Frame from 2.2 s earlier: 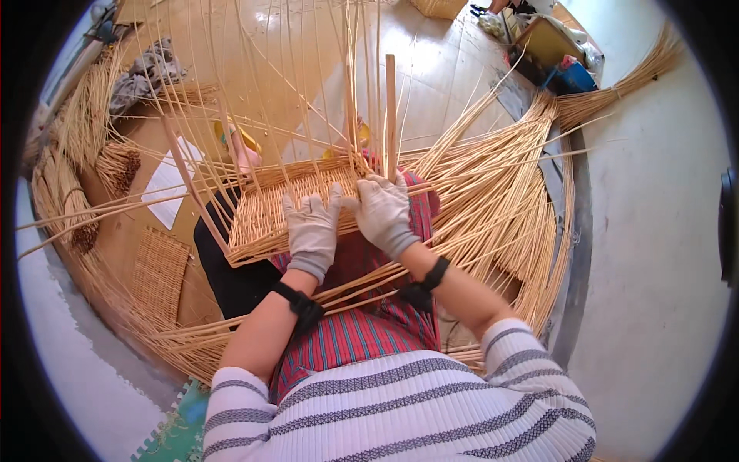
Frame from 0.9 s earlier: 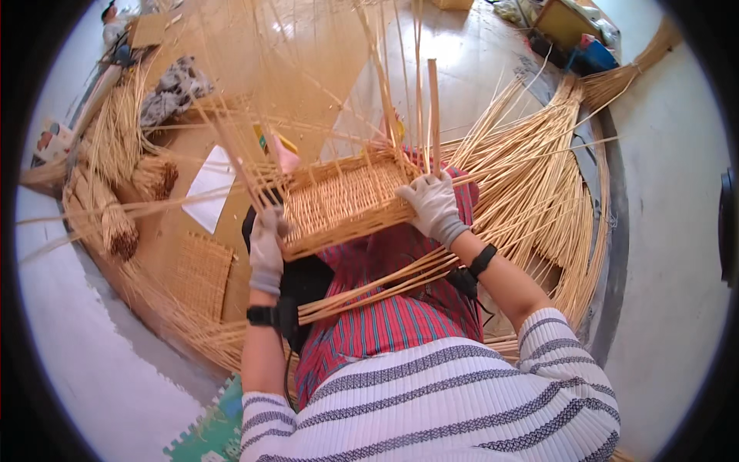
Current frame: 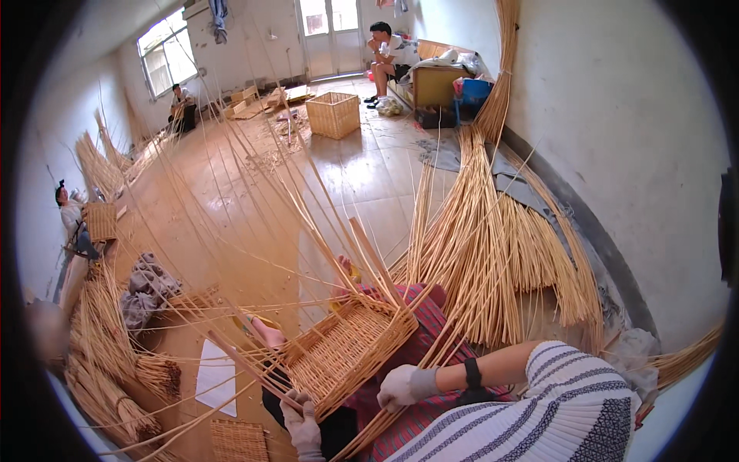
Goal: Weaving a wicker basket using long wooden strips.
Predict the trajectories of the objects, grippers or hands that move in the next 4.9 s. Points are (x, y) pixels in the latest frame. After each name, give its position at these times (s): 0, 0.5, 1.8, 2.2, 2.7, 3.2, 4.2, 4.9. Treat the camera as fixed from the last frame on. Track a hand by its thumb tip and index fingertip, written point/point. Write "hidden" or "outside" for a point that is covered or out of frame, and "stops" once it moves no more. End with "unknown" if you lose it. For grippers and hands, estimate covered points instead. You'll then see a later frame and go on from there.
unfinished rectangular wicker basket: (344, 350) (345, 349) (345, 349) (344, 348) (340, 355) (335, 359) (332, 359) (338, 356)
long thin wicker strip: hidden hidden (441, 451) (440, 396) (442, 455) (398, 339) (408, 345) (246, 344)
left hand: (304, 404)/(294, 395) (310, 420)/(306, 417) (266, 423)/(264, 416) (312, 416)/(299, 404) (278, 396)/(296, 397) (265, 395)/(297, 405) (330, 403)/(309, 403) (325, 395)/(314, 401)
right hand: (393, 409)/(389, 404) (388, 363)/(386, 359) outside (360, 456)/(369, 453) outside/(369, 461) (367, 366)/(379, 368) (366, 369)/(371, 371) (261, 362)/(233, 333)

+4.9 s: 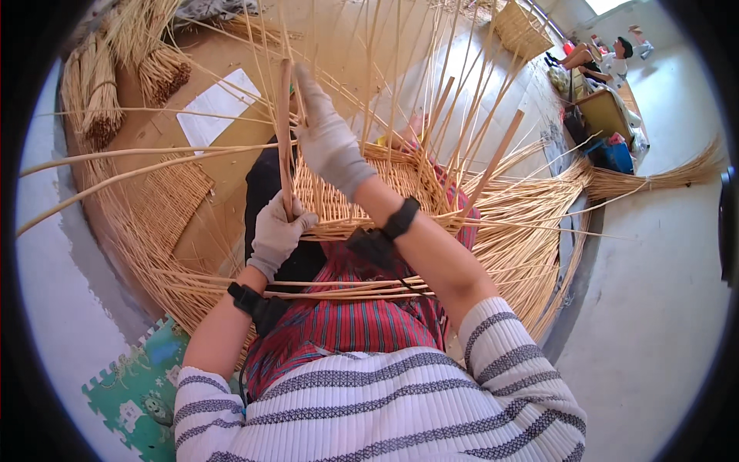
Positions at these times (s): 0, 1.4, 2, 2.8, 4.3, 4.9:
unfinished rectangular wicker basket: (369, 194) (398, 196) (384, 190) (372, 198) (395, 201) (440, 102)
long thin wicker strip: (298, 98) (408, 201) (416, 129) (470, 217) (511, 219) hidden
left hand: (313, 215)/(296, 211) (333, 199)/(318, 192) (353, 208)/(338, 212) (362, 208)/(331, 213) (419, 227)/(427, 181) (396, 100)/(395, 46)
right hand: (297, 129)/(301, 76) (405, 205)/(390, 209) (404, 143)/(407, 123) (476, 230)/(449, 238) (502, 224)/(496, 219) (460, 249)/(456, 242)

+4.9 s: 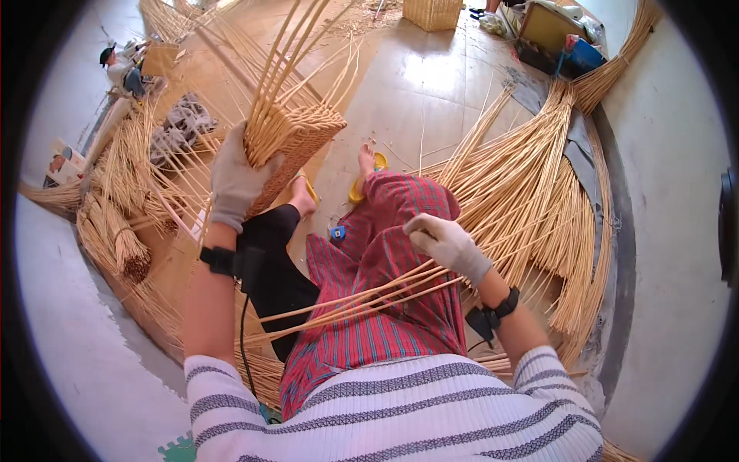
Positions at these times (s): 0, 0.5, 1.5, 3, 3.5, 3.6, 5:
unfinished rectangular wicker basket: (289, 141) (273, 195) (254, 161) (414, 149) (398, 152) (390, 153) (317, 189)
small blue tape measure: (337, 233) (330, 236) (375, 175) (543, 140) (526, 120) (516, 115) (359, 133)
left hand: (278, 155)/(255, 122) (308, 204)/(282, 167) (291, 171)/(255, 130) (331, 267)/(324, 255) (208, 229)/(196, 214) (214, 217)/(197, 198) (256, 196)/(259, 198)
right hand: (414, 236)/(411, 231) (337, 244)/(334, 242) (372, 180)/(376, 172) (528, 133)/(537, 125) (515, 120)/(521, 117) (508, 114)/(516, 111) (360, 137)/(370, 127)

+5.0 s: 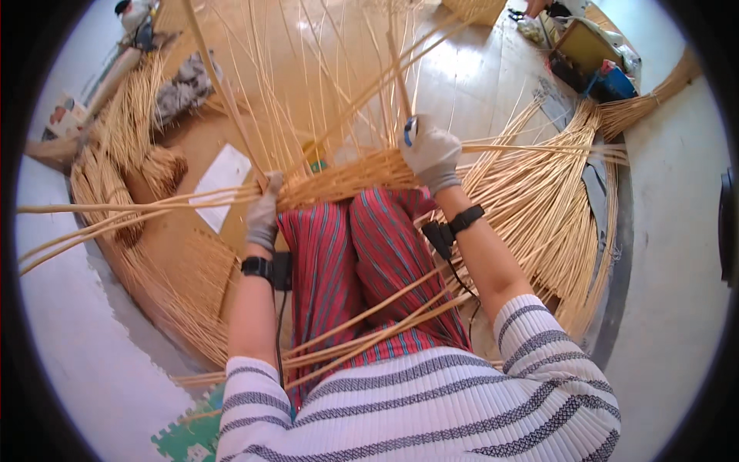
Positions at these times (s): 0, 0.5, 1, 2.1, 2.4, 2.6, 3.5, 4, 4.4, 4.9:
small blue tape measure: (410, 131) (402, 121) (368, 188) (391, 172) (385, 169) (408, 190) (404, 181) stops
left hand: (275, 176)/(275, 176) (303, 196)/(290, 180) (341, 195)/(338, 153) outside (359, 235)/(363, 226) (361, 240)/(368, 231) (362, 238)/(366, 230) (364, 238)/(367, 230) (367, 236)/(368, 229) (362, 232)/(363, 226)
right hand: (405, 131)/(418, 123) (396, 125)/(412, 114) (369, 179)/(366, 163) (390, 184)/(384, 153) (381, 178)/(384, 152) (394, 192)/(403, 173) (394, 186)/(404, 172) (395, 187)/(405, 172) (386, 189)/(403, 171) (390, 188)/(400, 175)

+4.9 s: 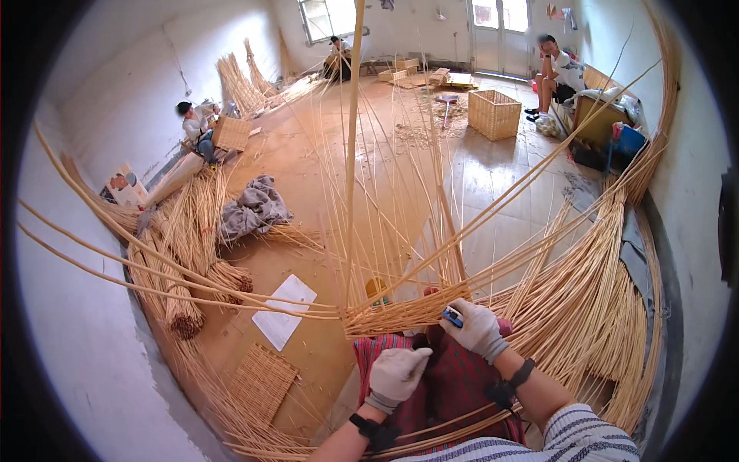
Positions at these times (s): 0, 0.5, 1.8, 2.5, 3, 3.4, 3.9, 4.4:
unfinished rectangular wicker basket: (406, 313) (407, 312) (406, 310) (409, 309) (406, 297) (417, 347) stops
small blue tape measure: (453, 316) (479, 258) (463, 275) (448, 282) (461, 264) (477, 323) (474, 321) (475, 331)
left hand: (422, 358)/(423, 353) (364, 317)/(346, 302) (335, 314)/(335, 298) (334, 279)/(340, 284) (315, 296)/(326, 283) (323, 338)/(346, 329) (348, 339)/(354, 327) (342, 347)/(349, 334)
right hand: (444, 321)/(452, 309) (470, 262)/(481, 255) (455, 287)/(461, 271) (441, 290)/(455, 276) (451, 270)/(461, 259) (469, 328)/(483, 310) (471, 329)/(481, 313) (470, 334)/(481, 322)

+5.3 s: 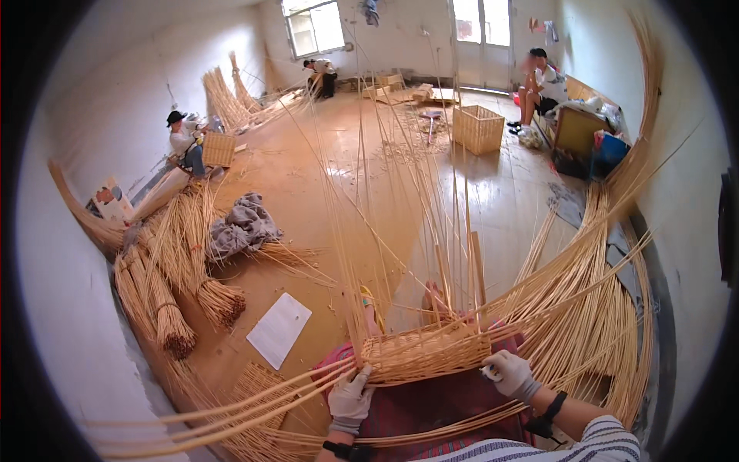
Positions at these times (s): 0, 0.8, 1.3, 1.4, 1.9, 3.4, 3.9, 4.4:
unfinished rectangular wicker basket: (425, 352) (433, 346) (433, 349) (432, 347) (427, 354) (435, 338) (415, 350) (424, 361)
small blue tape measure: (491, 371) (499, 353) (501, 352) (500, 350) (499, 350) (317, 280) (322, 290) (425, 396)
left hand: (375, 388)/(371, 367) (367, 386)/(363, 364) (370, 391)/(360, 369) (370, 388)/(362, 367) (380, 388)/(369, 369) (393, 386)/(342, 369) (388, 384)/(343, 372) (397, 399)/(393, 395)
right hand: (487, 375)/(488, 364) (488, 362)/(487, 361) (489, 360)/(490, 359) (489, 358)/(490, 358) (486, 358)/(490, 352) (303, 279)/(308, 280) (307, 298)/(311, 295) (406, 409)/(407, 376)

